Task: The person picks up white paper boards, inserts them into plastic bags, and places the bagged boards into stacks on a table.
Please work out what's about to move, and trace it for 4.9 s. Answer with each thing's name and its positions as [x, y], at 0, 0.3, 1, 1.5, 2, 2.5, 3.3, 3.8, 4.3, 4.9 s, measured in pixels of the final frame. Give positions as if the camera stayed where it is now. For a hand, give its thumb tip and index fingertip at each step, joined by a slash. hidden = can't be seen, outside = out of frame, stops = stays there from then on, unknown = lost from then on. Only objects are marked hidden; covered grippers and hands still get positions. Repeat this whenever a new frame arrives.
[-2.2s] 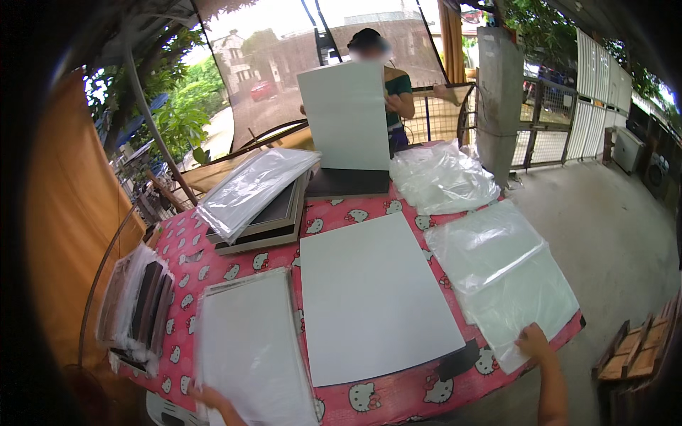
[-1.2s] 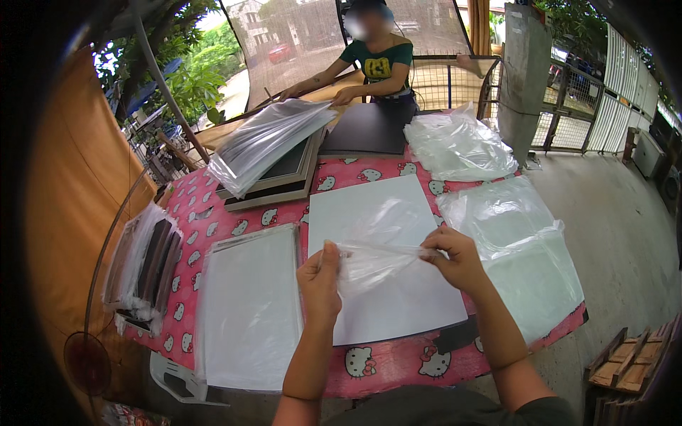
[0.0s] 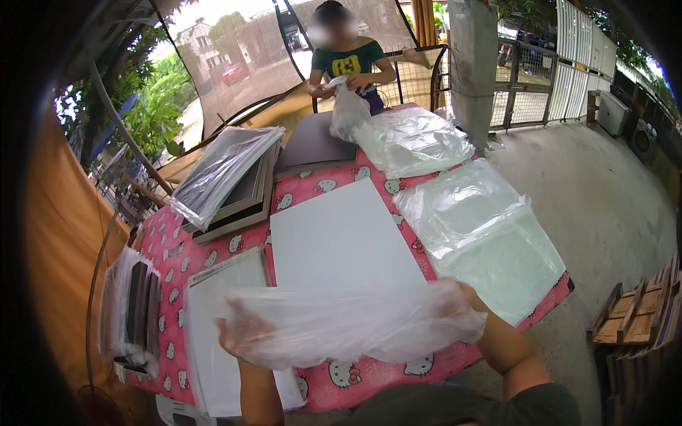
clear plastic bag: [352, 323] [390, 317] [344, 333] [362, 343] [359, 342] [370, 378] [280, 159] [318, 223] [346, 277] [342, 295]
white and black paper board: [346, 259] [346, 259] [346, 259] [346, 259] [334, 266] [348, 297] [283, 163] [335, 273] [346, 290] [342, 301]
left hand: [204, 312]/[222, 303] [270, 356]/[283, 347] [233, 330]/[243, 317] [275, 350]/[280, 346] [302, 353]/[299, 352] [293, 384]/[293, 380] [228, 232]/[229, 229] [255, 278]/[258, 274] [295, 381]/[284, 365] [294, 384]/[291, 380]
right hand: [440, 337]/[421, 333] [432, 298]/[437, 288] [446, 324]/[435, 322] [451, 323]/[451, 317] [442, 310]/[443, 299] [451, 336]/[451, 324] [385, 169]/[389, 165] [401, 229]/[401, 226] [446, 336]/[448, 320] [447, 371]/[453, 344]

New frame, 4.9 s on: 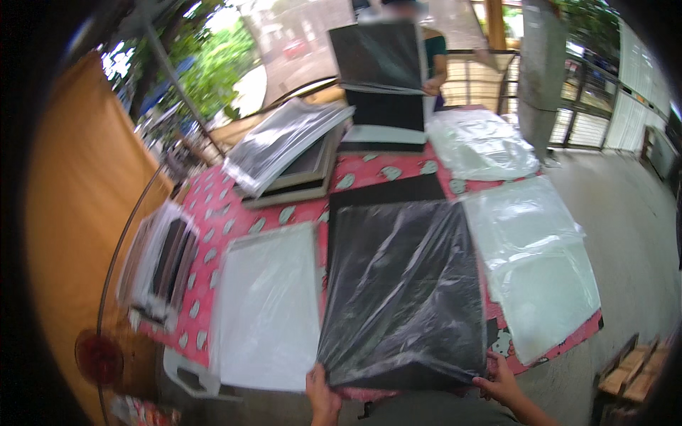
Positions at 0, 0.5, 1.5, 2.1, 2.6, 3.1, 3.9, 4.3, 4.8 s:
clear plastic bag: [403, 290] [254, 311] [277, 311] stops
white and black paper board: [403, 296] [255, 315] [276, 313] stops
clear plastic bag: hidden [522, 268] [539, 261] [444, 282] [442, 271] [421, 275] [417, 290] [388, 268] [384, 263]
left hand: [322, 367]/[319, 362] [213, 374]/[210, 372] [404, 296]/[392, 268] [347, 242]/[351, 242] [341, 262]/[336, 243] [268, 266]/[275, 263] [397, 275]/[396, 258] [307, 219]/[317, 213] [284, 220]/[286, 212]
right hand: [475, 382]/[486, 356] [336, 378]/[327, 371] [570, 292]/[567, 296] [457, 338]/[469, 305] [524, 291]/[542, 278] [576, 300]/[581, 292] [432, 301]/[440, 256] [436, 253]/[441, 231] [444, 245]/[445, 241]

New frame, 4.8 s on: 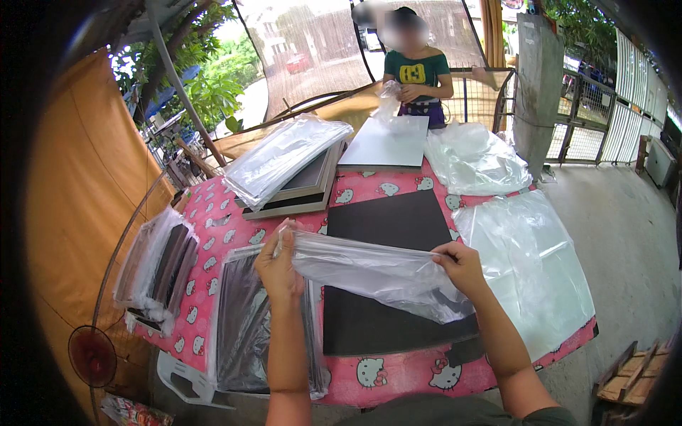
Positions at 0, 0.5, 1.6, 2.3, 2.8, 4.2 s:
clear plastic bag: [378, 272] [406, 297] [374, 330] [429, 326] [425, 336] [384, 275]
white and black paper board: [392, 266] [392, 266] [392, 266] [392, 266] [392, 266] [383, 279]
left hand: [287, 229]/[289, 222] [329, 282]/[334, 286] [274, 321]/[294, 300] [336, 347]/[340, 342] [326, 347]/[334, 346] [228, 282]/[231, 260]
right hand: [436, 257]/[437, 252] [514, 276]/[510, 272] [482, 323]/[470, 318] [490, 308]/[480, 305] [490, 320]/[487, 305] [534, 208]/[537, 200]

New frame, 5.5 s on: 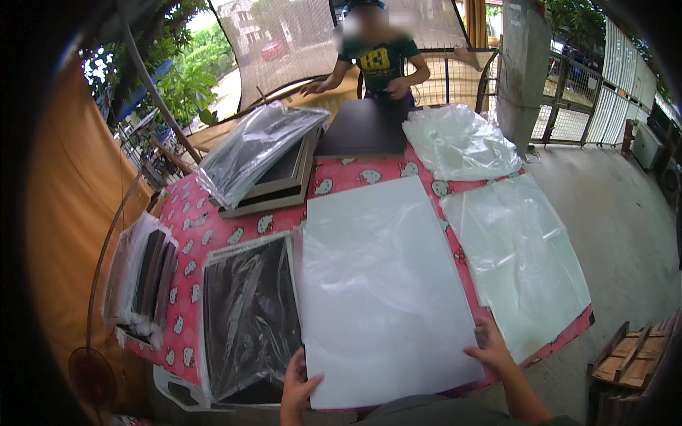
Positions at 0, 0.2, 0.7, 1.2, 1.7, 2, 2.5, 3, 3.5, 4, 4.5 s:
clear plastic bag: [384, 288] [382, 289] [393, 312] [262, 339] [244, 332] [246, 348] stops
white and black paper board: [384, 296] [385, 292] [391, 310] [268, 336] [246, 332] [246, 350] stops
clear plastic bag: [517, 261] [517, 261] [517, 261] [517, 261] [517, 261] [517, 261] [453, 315] [397, 287] [414, 274] [404, 281] [399, 281]
left hand: [323, 377]/[301, 349] [324, 339]/[293, 314] [303, 388]/[300, 376] [218, 396]/[219, 390] [213, 390]/[211, 384] [201, 374]/[192, 365] [439, 326]/[441, 298] [338, 265]/[335, 253] [326, 251]/[331, 239] [302, 270]/[305, 268] [299, 265]/[306, 268]
right hand: [465, 351]/[476, 320] [457, 329]/[469, 297] [489, 359]/[486, 346] [394, 383]/[385, 373] [331, 398]/[321, 390] [489, 310]/[518, 280] [458, 317]/[453, 306] [451, 263]/[450, 260] [475, 245]/[477, 247] [482, 236]/[482, 232] [487, 234]/[488, 231]

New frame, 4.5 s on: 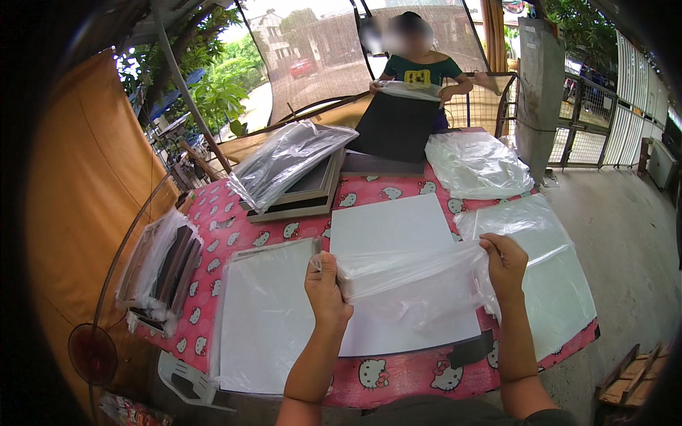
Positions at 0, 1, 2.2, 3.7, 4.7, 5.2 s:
clear plastic bag: [410, 282] [377, 346] [387, 341] [398, 389] [355, 132] [373, 179]
white and black paper board: [401, 272] [401, 272] [401, 272] [391, 319] [366, 158] [379, 204]
left hand: [325, 255]/[330, 258] [264, 295]/[281, 286] [323, 336]/[326, 327] [297, 378]/[304, 370] [286, 177]/[282, 169] [307, 247]/[294, 228]
right hand: [487, 237]/[488, 235] [496, 351]/[486, 350] [488, 328]/[481, 321] [491, 362]/[486, 348] [459, 126]/[462, 125] [461, 200]/[466, 188]

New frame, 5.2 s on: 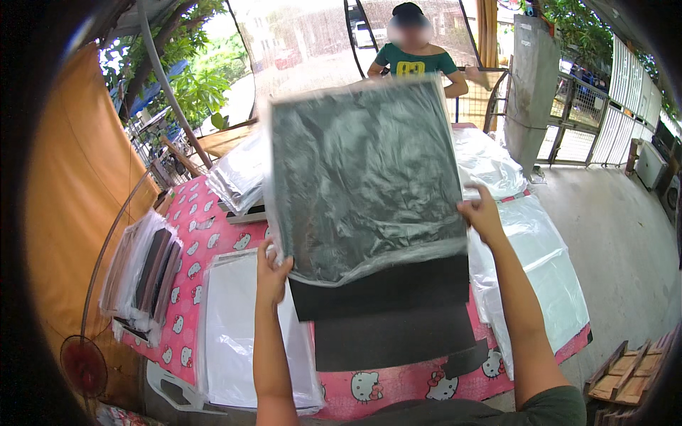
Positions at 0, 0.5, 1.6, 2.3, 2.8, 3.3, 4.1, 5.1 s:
clear plastic bag: [364, 181] [385, 284] [248, 338] [267, 335] stops
white and black paper board: [370, 208] [389, 316] [249, 339] [267, 339] stops
clear plastic bag: [533, 277] [533, 277] [533, 277] [521, 280] [502, 262] [419, 263] [345, 262] [344, 264]
left hand: [292, 256]/[277, 235] [312, 331]/[296, 313] [207, 400]/[207, 396] [282, 313]/[262, 299] [468, 298]/[468, 271] [359, 241]/[360, 235] [258, 245]/[264, 240] [239, 234]/[245, 231]
right hand: [460, 206]/[465, 192] [464, 323]/[464, 303] [323, 402]/[316, 387] [538, 339]/[542, 336] [462, 299]/[471, 275] [462, 273]/[469, 256] [560, 301]/[579, 288] [415, 220]/[415, 217]

